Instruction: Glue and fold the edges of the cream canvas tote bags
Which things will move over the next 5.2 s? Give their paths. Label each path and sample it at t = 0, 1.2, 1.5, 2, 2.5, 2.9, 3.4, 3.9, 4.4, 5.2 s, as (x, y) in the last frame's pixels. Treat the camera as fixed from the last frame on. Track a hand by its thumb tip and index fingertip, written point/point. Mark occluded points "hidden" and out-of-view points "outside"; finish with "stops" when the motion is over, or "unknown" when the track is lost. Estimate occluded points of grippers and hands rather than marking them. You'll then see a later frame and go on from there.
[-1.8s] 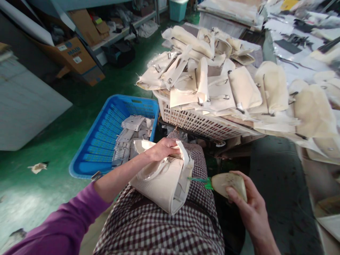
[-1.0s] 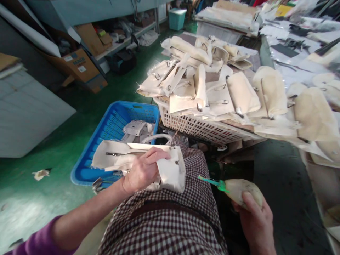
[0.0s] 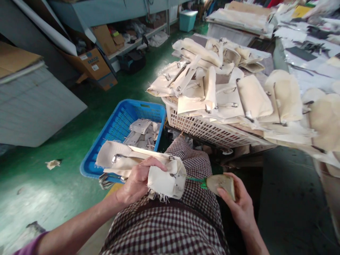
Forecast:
cream canvas tote bag: (142, 169) (140, 175) (139, 175) (141, 173) (141, 174) (140, 174) (137, 184) (138, 182) (139, 182) (140, 180)
glue bottle with green nozzle: (220, 186) (217, 181) (214, 182) (216, 183) (215, 183) (215, 186) (214, 189) (216, 191) (214, 195) (215, 194)
left hand: (163, 173)/(166, 174) (159, 178)/(163, 178) (159, 177)/(163, 180) (162, 178)/(166, 178) (161, 178)/(165, 178) (162, 178)/(165, 180) (154, 184)/(160, 188) (155, 182)/(160, 185) (156, 183)/(160, 183) (154, 179)/(160, 181)
right hand: (219, 187)/(225, 175) (217, 182)/(222, 173) (213, 182)/(218, 172) (215, 184)/(222, 174) (214, 186)/(220, 174) (214, 188)/(220, 176) (213, 190)/(219, 180) (215, 191)/(222, 183) (215, 191)/(212, 192) (215, 189)/(214, 187)

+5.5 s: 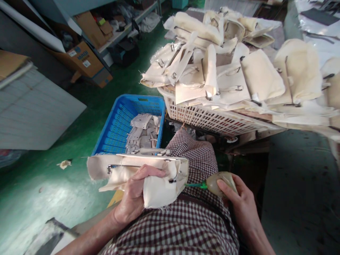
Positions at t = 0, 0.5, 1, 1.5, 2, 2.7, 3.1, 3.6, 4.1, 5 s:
cream canvas tote bag: (140, 177) (140, 177) (140, 177) (141, 177) (140, 177) (141, 177) (141, 177) (140, 173) (143, 165) (141, 178)
glue bottle with green nozzle: (220, 184) (220, 187) (220, 186) (222, 182) (219, 188) (224, 191) (220, 189) (220, 181) (234, 184) (219, 177)
left hand: (158, 178)/(162, 177) (158, 178)/(163, 177) (158, 179)/(163, 177) (157, 178)/(163, 176) (157, 178)/(163, 177) (159, 179)/(162, 176) (155, 175)/(163, 176) (156, 172)/(163, 172) (159, 163)/(158, 157) (158, 174)/(160, 177)
right hand: (219, 180)/(220, 177) (220, 183)/(216, 181) (219, 183)/(220, 178) (222, 180)/(225, 175) (220, 185)/(218, 184) (225, 187)/(222, 184) (221, 185)/(219, 184) (220, 181)/(225, 175) (245, 182)/(231, 181) (216, 181)/(222, 167)

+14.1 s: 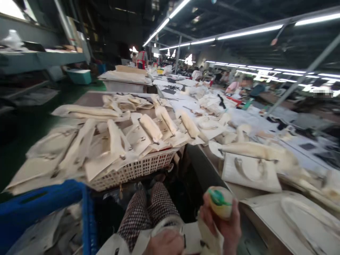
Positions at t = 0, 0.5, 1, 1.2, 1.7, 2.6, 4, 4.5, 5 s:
cream canvas tote bag: (165, 239) (148, 232) (131, 224) (126, 249) (134, 229) (122, 239) (129, 248) stops
glue bottle with green nozzle: (220, 202) (192, 184) (219, 203) (209, 218) (204, 224) (198, 219) (185, 212) (181, 211) (179, 226)
right hand: (233, 199)/(208, 197) (205, 181)/(187, 176) (226, 202)/(216, 192) (213, 218)/(206, 202) (209, 215)/(198, 212) (198, 218)/(199, 202) (183, 219)/(187, 197) (178, 216)/(183, 196) (181, 233)/(178, 210)

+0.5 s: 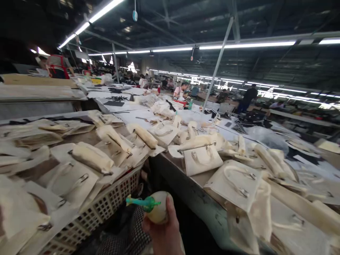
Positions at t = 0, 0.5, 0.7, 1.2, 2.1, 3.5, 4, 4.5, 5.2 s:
glue bottle with green nozzle: (158, 207) (185, 210) (183, 229) (181, 238) (175, 236) (161, 242) (155, 244) outside outside
right hand: (168, 196)/(151, 201) (189, 206)/(181, 199) (185, 227)/(178, 213) (183, 225)/(174, 229) (173, 238)/(173, 216) (158, 254)/(159, 222) (153, 254)/(155, 224) outside/(152, 246) outside/(156, 240)

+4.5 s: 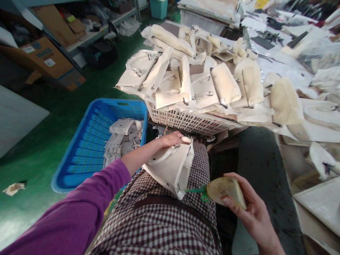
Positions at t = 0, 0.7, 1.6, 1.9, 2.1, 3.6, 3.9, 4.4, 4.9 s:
cream canvas tote bag: (170, 169) (171, 168) (171, 168) (171, 168) (171, 168) (164, 162) (168, 160) stops
glue bottle with green nozzle: (225, 191) (225, 194) (227, 185) (226, 186) (225, 186) (234, 199) (231, 186) (224, 178) (224, 176)
left hand: (190, 147)/(186, 148) (190, 146)/(188, 148) (191, 147)/(187, 148) (190, 147)/(187, 148) (190, 147)/(187, 148) (175, 160)/(175, 166) (173, 156)/(175, 159) stops
right hand: (225, 198)/(228, 178) (225, 198)/(228, 179) (225, 190)/(234, 176) (225, 190)/(233, 175) (223, 191)/(230, 175) (236, 199)/(239, 191) (231, 185)/(237, 179) (222, 179)/(229, 173) (223, 176)/(230, 170)

